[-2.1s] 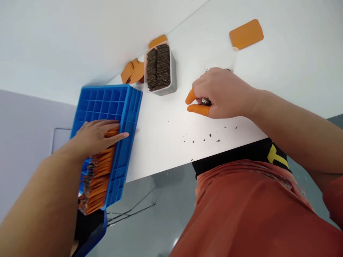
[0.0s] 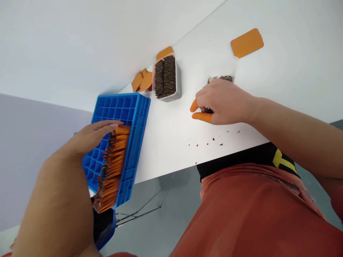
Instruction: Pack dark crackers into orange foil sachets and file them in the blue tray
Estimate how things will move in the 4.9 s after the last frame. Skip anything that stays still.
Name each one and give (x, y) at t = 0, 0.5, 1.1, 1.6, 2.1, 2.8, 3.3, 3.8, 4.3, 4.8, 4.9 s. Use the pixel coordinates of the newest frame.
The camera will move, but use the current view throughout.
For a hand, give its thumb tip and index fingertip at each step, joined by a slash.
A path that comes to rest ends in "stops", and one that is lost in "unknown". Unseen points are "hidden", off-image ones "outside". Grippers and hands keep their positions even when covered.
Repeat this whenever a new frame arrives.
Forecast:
orange foil sachet: (122, 129) (123, 129) (121, 130) hidden hidden hidden (115, 129) stops
orange foil sachet: hidden hidden hidden hidden (145, 79) (121, 55) (174, 34) (198, 87) (186, 85) (214, 94) (217, 93)
left hand: (117, 124)/(121, 124) (119, 122)/(125, 128) (132, 129)/(127, 131) (130, 121)/(128, 116) (152, 90)/(145, 76) (103, 51)/(108, 62) (175, 57)/(169, 72) (224, 98)/(195, 63) (215, 89)/(188, 78) (230, 95)/(213, 66) (240, 105)/(214, 61)
right hand: (192, 114)/(193, 113) (193, 115)/(194, 115) (192, 115)/(193, 113) (193, 113)/(191, 111) (191, 114)/(192, 112) (191, 109)/(192, 108) (200, 51)/(196, 49) (183, 96)/(212, 86) (182, 89)/(199, 91) (215, 96)/(207, 87) (215, 97)/(211, 87)

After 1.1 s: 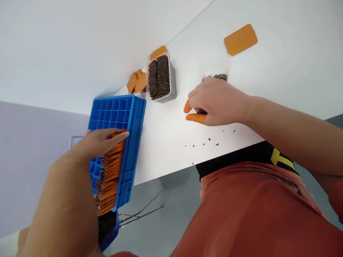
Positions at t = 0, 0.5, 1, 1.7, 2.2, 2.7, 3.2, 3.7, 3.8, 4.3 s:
orange foil sachet: (118, 133) hidden hidden hidden (107, 133) (107, 133) (107, 133) (107, 133) (107, 133) hidden
orange foil sachet: hidden hidden (140, 80) (113, 56) (160, 33) (190, 88) (178, 86) (207, 93) (209, 93) (207, 73)
left hand: (129, 131)/(125, 133) (125, 124)/(123, 118) (147, 91)/(139, 77) (94, 52)/(100, 64) (163, 58)/(160, 73) (217, 97)/(185, 63) (209, 89)/(180, 78) (223, 95)/(203, 65) (234, 105)/(202, 61) (209, 95)/(194, 66)
right hand: (186, 116)/(188, 114) (187, 114)/(186, 111) (186, 115)/(187, 112) (186, 110)/(187, 108) (189, 51)/(186, 48) (173, 98)/(205, 86) (171, 91)/(192, 91) (208, 95)/(200, 86) (209, 97)/(203, 87) (200, 78)/(216, 68)

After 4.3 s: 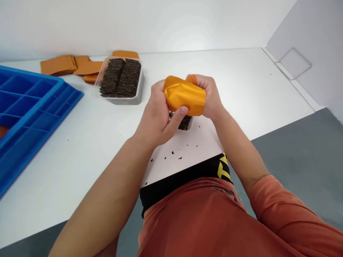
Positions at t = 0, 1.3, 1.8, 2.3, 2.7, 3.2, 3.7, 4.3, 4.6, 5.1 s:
orange foil sachet: (184, 96) (187, 93) (186, 93) (182, 104) (155, 93) (122, 109) (128, 106) (134, 109) (137, 110) (139, 107)
left hand: (185, 112)/(173, 86) (171, 94)/(167, 108) (171, 94)/(168, 110) (183, 108)/(184, 87) (173, 106)/(154, 83) (155, 116)/(128, 99) (158, 119)/(134, 95) (162, 119)/(141, 97) (162, 122)/(142, 98) (164, 126)/(144, 98)
right hand: (178, 97)/(191, 95) (171, 106)/(188, 95) (171, 96)/(196, 97) (170, 105)/(177, 102) (184, 73)/(177, 71) (175, 122)/(177, 119) (186, 109)/(187, 111) (190, 114)/(186, 114) (191, 112)/(190, 112) (191, 105)/(194, 109)

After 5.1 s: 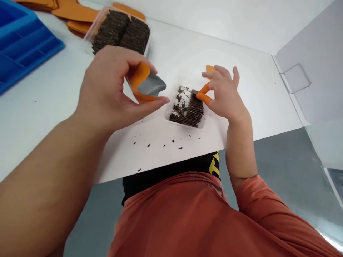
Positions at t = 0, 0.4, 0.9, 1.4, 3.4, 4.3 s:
orange foil sachet: (146, 83) (152, 85) (154, 82) (164, 84) outside outside
dark cracker: (197, 95) (204, 66) (175, 81) (183, 81) hidden hidden
left hand: (171, 112)/(152, 75) (175, 114)/(156, 77) (181, 105)/(161, 63) (183, 99)/(170, 63) unknown
right hand: (198, 97)/(201, 101) (216, 67)/(212, 63) (195, 78)/(188, 79) (179, 89)/(171, 84) (175, 105)/(167, 98) (172, 107)/(168, 100)

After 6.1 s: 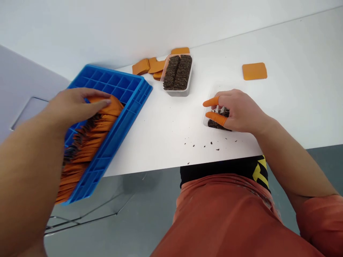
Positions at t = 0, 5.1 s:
right hand: (208, 114)/(205, 109) (203, 101)/(197, 92)

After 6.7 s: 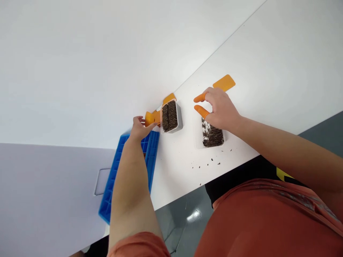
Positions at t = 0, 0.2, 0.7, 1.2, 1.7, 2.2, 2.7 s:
orange foil sachet: (150, 118) (132, 116) (177, 119) (183, 117) (186, 118) (199, 118) (196, 128)
left hand: (155, 124)/(143, 119) (145, 119)/(128, 116) (187, 126)/(165, 119) (175, 128)/(177, 126) (184, 128)/(183, 122) (197, 128)/(192, 119) (208, 129)/(195, 121)
right hand: (195, 107)/(193, 103) (196, 108)/(193, 105) (188, 123)/(185, 112) (188, 121)/(195, 118) (188, 129)/(194, 122) (187, 124)/(206, 114) (196, 150)/(207, 123)

